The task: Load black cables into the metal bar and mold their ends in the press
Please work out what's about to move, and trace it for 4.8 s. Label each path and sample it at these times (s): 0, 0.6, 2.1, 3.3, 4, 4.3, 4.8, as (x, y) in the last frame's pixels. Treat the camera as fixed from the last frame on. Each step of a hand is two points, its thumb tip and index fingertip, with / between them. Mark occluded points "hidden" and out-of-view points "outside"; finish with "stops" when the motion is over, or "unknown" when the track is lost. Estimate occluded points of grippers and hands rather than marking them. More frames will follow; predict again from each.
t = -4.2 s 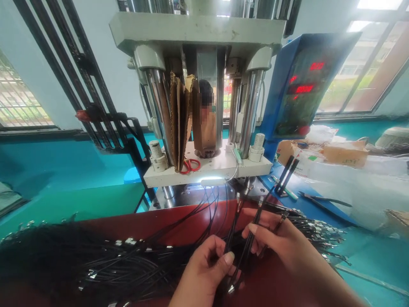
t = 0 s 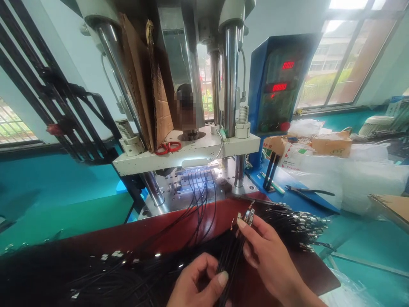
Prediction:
bunch of black cables with metal terminals: (231, 260) (232, 267) (222, 269) (231, 266) (231, 267) (231, 262) (234, 269)
long metal fixture bar: (240, 198) (240, 198) (240, 198) (245, 196) (255, 244) (254, 243) (250, 245)
left hand: (228, 272)/(217, 279) (229, 262)/(222, 270) (233, 265)/(232, 263) (241, 260)/(236, 268) (249, 265)/(243, 264) (257, 265)/(247, 274) (255, 272)/(247, 282)
right hand: (239, 221)/(239, 226) (237, 227)/(239, 235) (222, 242)/(226, 247) (267, 197)/(262, 198) (258, 239)/(247, 228) (258, 237)/(250, 225) (256, 240)/(247, 226)

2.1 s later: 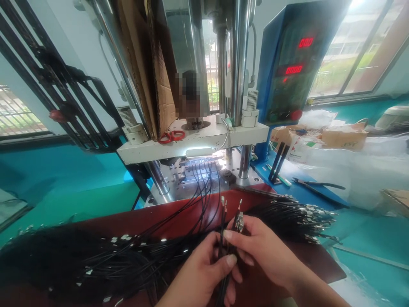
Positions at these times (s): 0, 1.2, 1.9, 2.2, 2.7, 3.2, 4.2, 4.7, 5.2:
bunch of black cables with metal terminals: (227, 256) (235, 254) (235, 255) (236, 250) (239, 257) (237, 253) (235, 243) stops
long metal fixture bar: (248, 189) (250, 187) (260, 234) (259, 233) (255, 234) (247, 226) (253, 234) (253, 234) (249, 235)
left hand: (238, 253)/(237, 251) (246, 248)/(240, 255) (253, 253)/(248, 252) (262, 254)/(251, 262) (260, 260)/(251, 269) (256, 258)/(250, 267) (262, 257)/(250, 250) (261, 257)/(260, 263) (257, 262)/(255, 265)
right hand: (227, 231)/(230, 236) (273, 189)/(268, 190) (264, 229)/(251, 219) (264, 227)/(255, 215) (261, 230)/(252, 217) (256, 231)/(248, 217) (259, 226)/(249, 217) (258, 228)/(248, 217) (254, 235)/(245, 220)

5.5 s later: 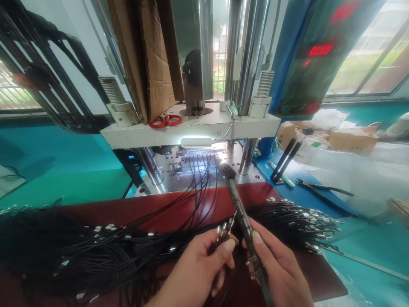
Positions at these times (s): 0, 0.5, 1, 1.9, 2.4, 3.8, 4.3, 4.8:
bunch of black cables with metal terminals: (222, 247) (224, 251) (224, 251) (214, 248) (222, 253) (205, 254) (217, 253) (221, 254)
left hand: (235, 241)/(236, 251) (240, 249)/(234, 250) (248, 247)/(236, 252) (229, 235)/(228, 243) (237, 236)/(235, 251) (223, 226)/(220, 217) (235, 232)/(233, 245) (236, 233)/(232, 247)
right hand: (254, 232)/(245, 220) (253, 233)/(244, 221) (252, 235)/(243, 220) (253, 233)/(243, 218) (249, 236)/(239, 220) (256, 238)/(246, 222) (255, 239)/(244, 223) (252, 245)/(240, 224)

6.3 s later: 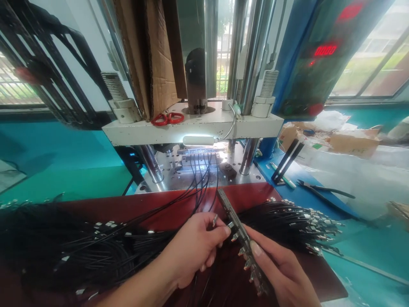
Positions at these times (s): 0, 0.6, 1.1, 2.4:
bunch of black cables with metal terminals: (220, 260) (218, 264) (209, 267) (215, 262)
left hand: (232, 227)/(225, 235) (230, 223)/(223, 238) (210, 234)/(203, 241) (229, 221)/(225, 228)
right hand: (251, 244)/(238, 226) (251, 247)/(238, 226) (253, 244)/(240, 225) (246, 251)/(234, 230)

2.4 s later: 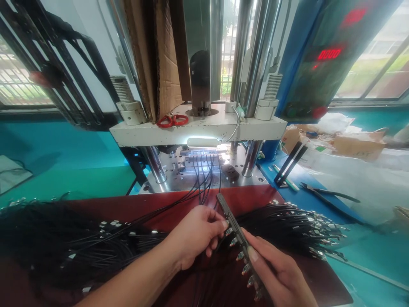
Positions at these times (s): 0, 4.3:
bunch of black cables with metal terminals: (219, 264) (221, 235)
right hand: (249, 254)/(237, 233) (341, 280)/(326, 253)

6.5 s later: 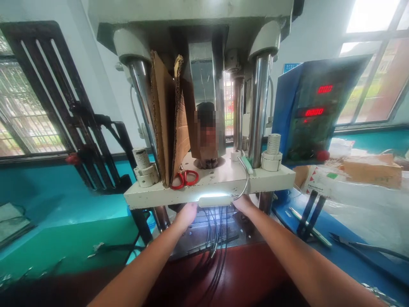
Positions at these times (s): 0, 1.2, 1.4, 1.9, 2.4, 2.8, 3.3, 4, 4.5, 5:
bunch of black cables with metal terminals: (215, 247) (216, 257) (215, 257) (216, 258) (215, 259) (215, 259) (214, 259) (216, 256) stops
right hand: (227, 192)/(228, 189) (227, 205)/(228, 202) (229, 207)/(231, 207) (223, 206)/(223, 201) (218, 204)/(220, 200) (213, 205)/(215, 200) (209, 209)/(211, 205) (214, 209)/(215, 205) (229, 206)/(229, 203) (234, 206)/(235, 202)

